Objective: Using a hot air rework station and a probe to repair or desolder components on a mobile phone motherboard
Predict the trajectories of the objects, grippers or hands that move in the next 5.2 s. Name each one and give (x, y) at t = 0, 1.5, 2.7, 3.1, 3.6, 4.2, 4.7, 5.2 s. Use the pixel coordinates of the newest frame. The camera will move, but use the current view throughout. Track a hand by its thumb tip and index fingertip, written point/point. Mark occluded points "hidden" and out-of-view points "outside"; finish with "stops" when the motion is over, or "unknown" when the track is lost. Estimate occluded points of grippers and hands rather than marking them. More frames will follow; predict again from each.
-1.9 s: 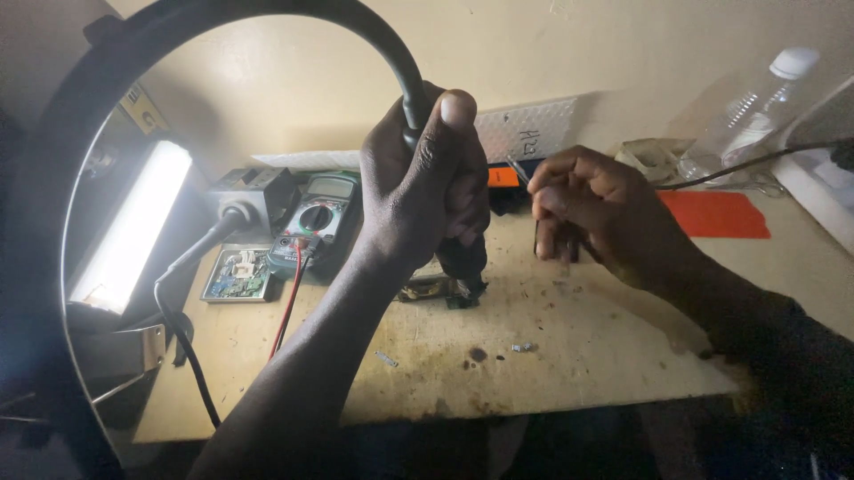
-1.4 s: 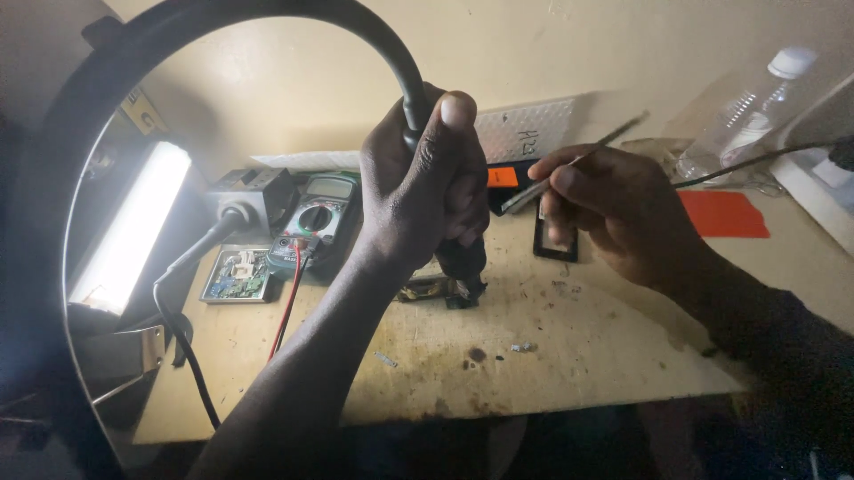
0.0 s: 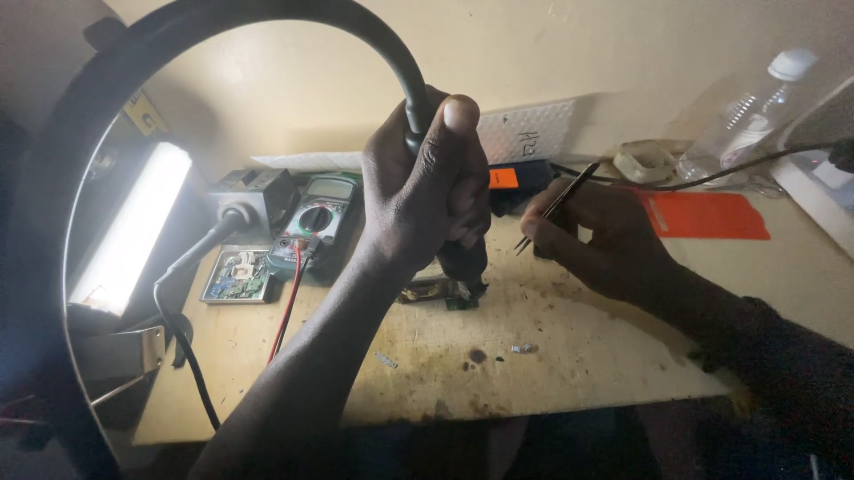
metal tweezers: (556, 207) (553, 216) (550, 215) (573, 192) (548, 180) (536, 198) (537, 214) (529, 268)
right hand: (527, 226)/(529, 229) (523, 238)/(526, 240) (522, 237)/(527, 246) (542, 207)/(530, 219) (559, 207)/(528, 179) (541, 213)/(546, 208) (537, 227)/(533, 201) (526, 277)/(529, 277)

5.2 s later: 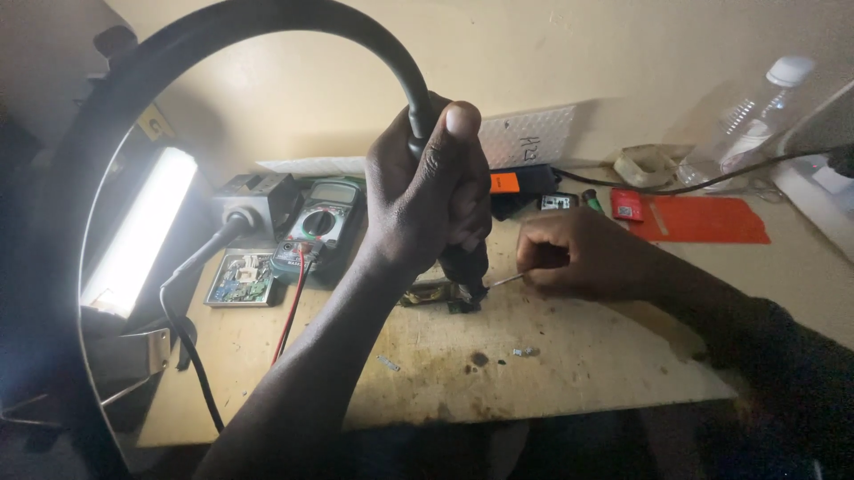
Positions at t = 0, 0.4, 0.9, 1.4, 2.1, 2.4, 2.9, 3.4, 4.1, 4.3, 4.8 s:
metal tweezers: (531, 272) (526, 282) (521, 286) (522, 288) (543, 284) (559, 308) (557, 335) (551, 335) stops
right hand: (528, 280)/(531, 281) (519, 294)/(536, 294) (511, 304)/(526, 296) (517, 305)/(523, 298) (523, 295)/(530, 292) (540, 325)/(551, 307) (529, 345)/(544, 331) (525, 346)/(538, 332) stops

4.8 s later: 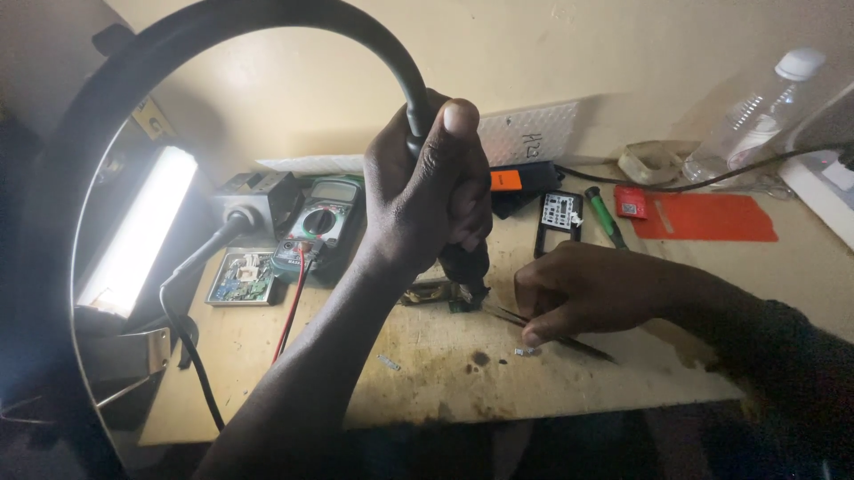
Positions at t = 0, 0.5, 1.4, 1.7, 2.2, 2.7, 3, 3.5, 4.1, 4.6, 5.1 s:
black hot air gun with hose: (460, 248) (461, 248) (462, 248) (461, 248) (462, 247) (458, 247) (454, 249) (424, 247) (354, 214) (355, 219) (362, 219)
metal tweezers: (551, 333) (551, 335) (550, 333) (550, 332) (551, 332) (567, 248) (573, 143) (489, 227) (479, 249) (482, 246) (486, 246)
metal block: (428, 287) (428, 287) (428, 287) (428, 287) (428, 287) (428, 287) (428, 287) (403, 286) (433, 274) (438, 274) (443, 273)
left hand: (460, 107)/(461, 153) (459, 109)/(461, 156) (461, 104)/(459, 159) (459, 106)/(457, 160) (457, 105)/(459, 165) (452, 102)/(455, 154) (445, 106)/(453, 158) (396, 92)/(434, 151) (236, 32)/(322, 97) (233, 31)/(327, 97) (248, 31)/(340, 104)
right hand: (525, 343)/(536, 332) (528, 347)/(540, 333) (526, 343)/(540, 334) (527, 343)/(541, 333) (529, 345)/(541, 334) (550, 247)/(556, 246) (550, 186)/(548, 183) (455, 270)/(492, 251) (434, 304)/(418, 256) (448, 299)/(435, 262) (453, 298)/(442, 263)

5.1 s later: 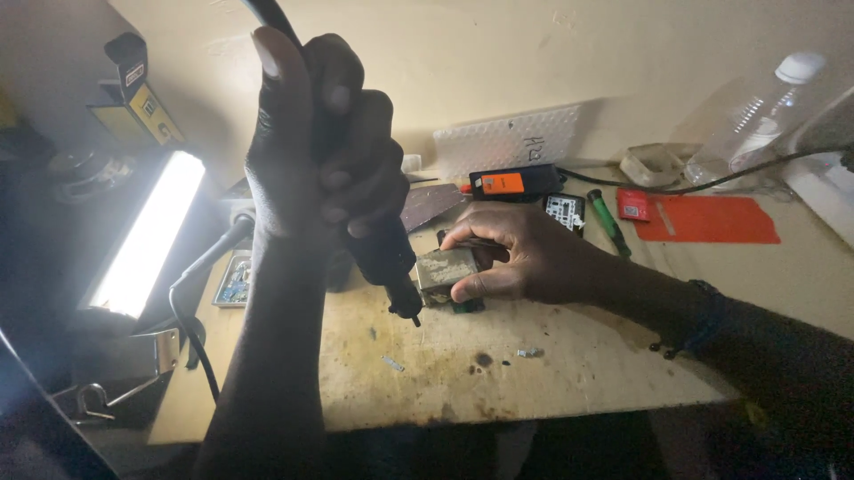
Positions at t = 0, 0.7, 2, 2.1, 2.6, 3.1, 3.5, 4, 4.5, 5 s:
black hot air gun with hose: (367, 220) (445, 247) (461, 228) stops
metal tweezers: (488, 247) (550, 205) (572, 317) (572, 322) (567, 325) (565, 325) (567, 322) (571, 316) (571, 324) (572, 329)
metal block: (446, 273) (426, 284) hidden hidden hidden hidden hidden hidden hidden hidden
left hand: (258, 40)/(345, 109) (426, 114)/(445, 162) (506, 170)/(500, 180) (508, 170)/(496, 183) (505, 164)/(499, 178) stops
right hand: (456, 299)/(445, 264) (540, 222)/(525, 232) (539, 334)/(548, 317) (536, 342)/(555, 314) (521, 340)/(537, 321) (519, 342)/(534, 321) (528, 343)/(538, 321) (552, 331)/(554, 316) (543, 332)/(554, 316) (541, 338)/(547, 323)

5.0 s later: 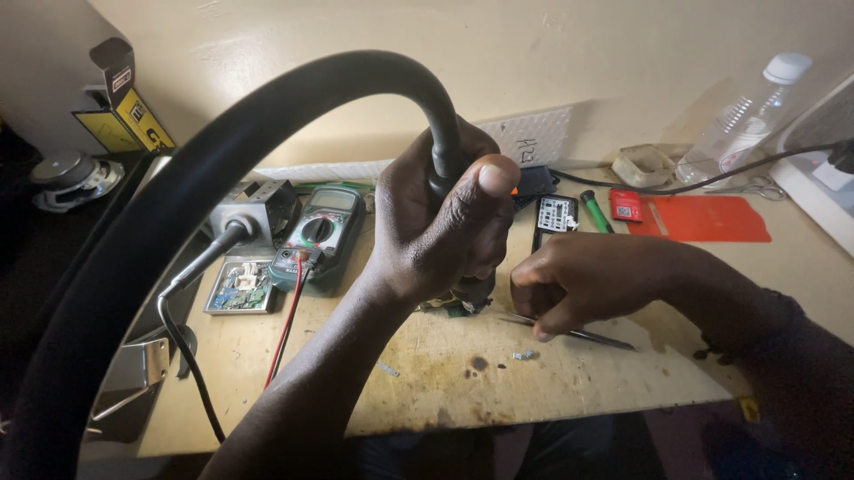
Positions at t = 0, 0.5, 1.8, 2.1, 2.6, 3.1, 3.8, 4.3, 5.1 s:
metal tweezers: (568, 332) (571, 333) (532, 342) (547, 261) (531, 217) (539, 199) (531, 214) stops
right hand: (538, 342)/(544, 327) (541, 339)/(542, 323) (528, 358)/(533, 361) (548, 277)/(559, 285) (516, 225)/(521, 229) (534, 213)/(517, 216) (522, 224)/(520, 230) (515, 220)/(502, 222) (528, 216)/(515, 224)

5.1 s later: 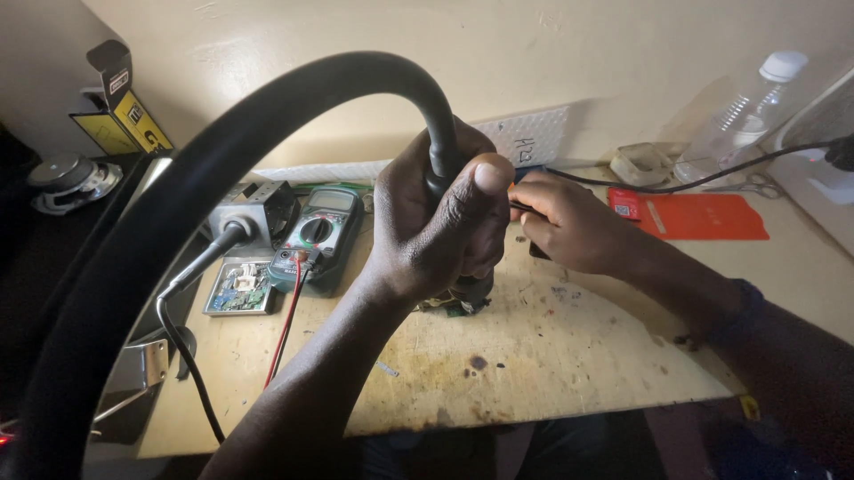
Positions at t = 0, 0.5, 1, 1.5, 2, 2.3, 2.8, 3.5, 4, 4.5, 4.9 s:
metal tweezers: (526, 209) (544, 246) (575, 329) (570, 325) (571, 320) (571, 332) (559, 342) (557, 345) stops
right hand: (526, 215)/(513, 222) (518, 228)/(522, 232) (531, 315)/(539, 320) (517, 314)/(557, 311) (524, 302)/(547, 305) (537, 342)/(540, 328) (521, 349)/(532, 332) (518, 351)/(533, 333) stops

